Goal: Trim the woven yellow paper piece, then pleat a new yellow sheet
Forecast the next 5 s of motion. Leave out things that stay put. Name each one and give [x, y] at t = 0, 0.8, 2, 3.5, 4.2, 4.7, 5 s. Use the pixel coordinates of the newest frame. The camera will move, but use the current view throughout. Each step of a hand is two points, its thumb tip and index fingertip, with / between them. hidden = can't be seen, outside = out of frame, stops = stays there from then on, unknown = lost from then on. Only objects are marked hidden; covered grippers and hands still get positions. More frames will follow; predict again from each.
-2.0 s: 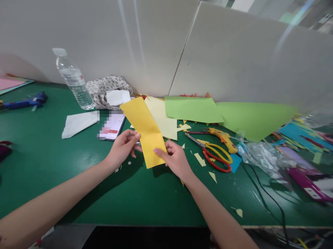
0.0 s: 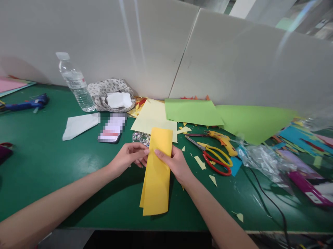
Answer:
folded yellow paper sheet: [158, 171] [158, 176] [158, 174] [157, 189] [155, 169] [161, 174] [163, 168]
left hand: [150, 151]/[149, 153] [150, 151]/[149, 152] [151, 152]/[150, 156] [153, 156]/[147, 167] [145, 142]/[137, 151] [152, 151]/[147, 161] [156, 160]/[148, 172]
right hand: [155, 150]/[156, 147] [153, 155]/[154, 148] [153, 154]/[156, 148] [166, 142]/[166, 154] [160, 147]/[162, 159] [168, 144]/[169, 155] [172, 142]/[170, 151]

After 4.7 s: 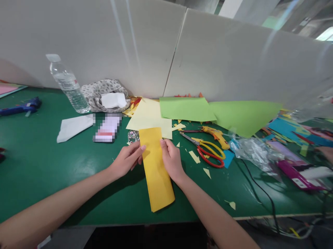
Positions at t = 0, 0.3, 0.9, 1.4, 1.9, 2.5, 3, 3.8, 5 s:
folded yellow paper sheet: [156, 169] [158, 163] [156, 149] [149, 138] [149, 136] [137, 139] [142, 155] [157, 146] [162, 142]
left hand: [146, 147]/[142, 157] [150, 156]/[144, 168] [151, 155]/[144, 166] [146, 148]/[142, 161] [151, 156]/[150, 161] [141, 142]/[145, 138] [151, 162]/[152, 151] [153, 160]/[157, 158] [151, 151]/[154, 158]
right hand: [162, 140]/[163, 150] [166, 138]/[164, 147] [164, 139]/[166, 150] [161, 140]/[160, 149] [160, 141]/[161, 151] [159, 140]/[157, 145] [150, 150]/[148, 144] [152, 149]/[155, 142] [152, 147]/[155, 143]

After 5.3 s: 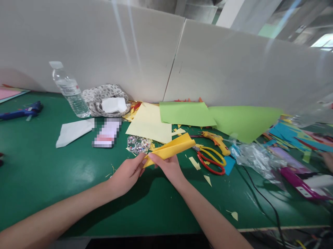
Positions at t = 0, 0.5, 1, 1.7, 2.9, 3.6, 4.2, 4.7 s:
folded yellow paper sheet: [165, 151] [169, 159] [165, 157] [148, 168] [136, 178] [144, 167] [161, 155] [168, 156]
left hand: [146, 161]/[146, 167] [148, 164]/[145, 170] [149, 162]/[145, 171] [152, 173]/[149, 176] [150, 163]/[152, 169] [149, 164]/[150, 173] [147, 163]/[149, 171] [149, 163]/[149, 167]
right hand: [149, 154]/[150, 151] [150, 155]/[148, 152] [154, 153]/[154, 153] [154, 151]/[159, 165] [157, 146]/[155, 153] [163, 143]/[159, 145] [167, 141]/[158, 150] [150, 156]/[153, 169]

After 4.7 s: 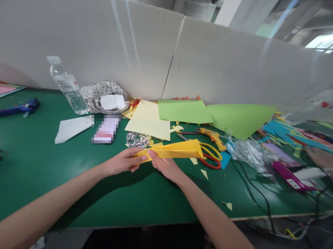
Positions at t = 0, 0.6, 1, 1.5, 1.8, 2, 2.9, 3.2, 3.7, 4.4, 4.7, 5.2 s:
folded yellow paper sheet: [166, 151] [177, 149] [183, 157] [175, 144] [164, 149] [162, 147] [143, 136] [149, 142] [143, 151] [146, 160] stops
left hand: [148, 157]/[148, 161] [145, 149]/[144, 152] [148, 155]/[147, 160] [144, 149]/[140, 158] [146, 154]/[144, 161] [146, 155]/[144, 161] [139, 143]/[142, 152] [140, 147]/[141, 141] [143, 156]/[145, 146] [141, 161]/[145, 159] [144, 165]/[146, 163] [143, 156]/[139, 158]
right hand: [150, 150]/[152, 163] [156, 144]/[162, 163] [146, 154]/[150, 168] [163, 139]/[166, 156] [157, 143]/[159, 158] [166, 137]/[165, 150] [181, 131]/[176, 138] [174, 137]/[175, 127] [149, 156]/[149, 152] [158, 161]/[163, 161] [156, 166]/[164, 163] [156, 156]/[160, 158]

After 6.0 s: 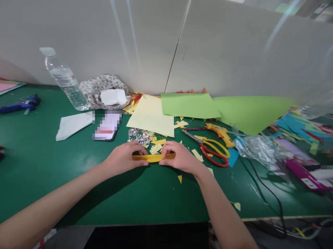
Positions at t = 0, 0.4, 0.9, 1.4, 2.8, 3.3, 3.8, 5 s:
folded yellow paper sheet: [148, 158] [149, 159] [149, 153] [156, 145] [158, 144] [157, 144] [155, 145] [152, 148]
left hand: [148, 162]/[145, 156] [148, 159]/[148, 161] [145, 153]/[147, 153] [145, 150]/[144, 140] [140, 138]/[138, 138] [138, 142]/[136, 143] [140, 145]/[134, 148] [144, 152]/[139, 154]
right hand: [160, 162]/[165, 160] [159, 159]/[158, 159] [153, 154]/[152, 151] [159, 145]/[157, 146] [160, 143]/[158, 143] [160, 144]/[157, 143] [158, 145]/[155, 145] [154, 150]/[148, 149]

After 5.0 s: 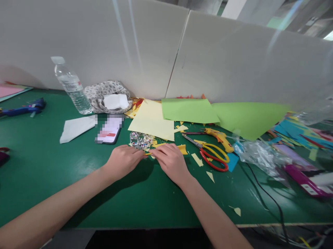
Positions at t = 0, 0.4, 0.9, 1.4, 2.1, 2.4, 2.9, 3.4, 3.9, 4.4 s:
folded yellow paper sheet: [152, 151] [152, 151] [150, 149] [144, 150] [136, 153] [136, 152] [131, 154] [145, 149] [156, 157] [171, 153]
left hand: [145, 156]/[140, 158] [145, 153]/[143, 154] [144, 152]/[143, 149] [138, 151]/[143, 151] [143, 155]/[145, 155] [142, 153]/[143, 155] [145, 155]/[142, 157] [145, 153]/[143, 152] [148, 157]/[147, 158] [149, 158]/[147, 163]
right hand: [154, 153]/[149, 152] [154, 153]/[152, 147] [156, 151]/[160, 153] [156, 152]/[157, 147] [150, 155]/[152, 154] [152, 154]/[153, 149] [154, 153]/[155, 146] [161, 149]/[163, 142] [152, 154]/[152, 162] [154, 153]/[160, 168]

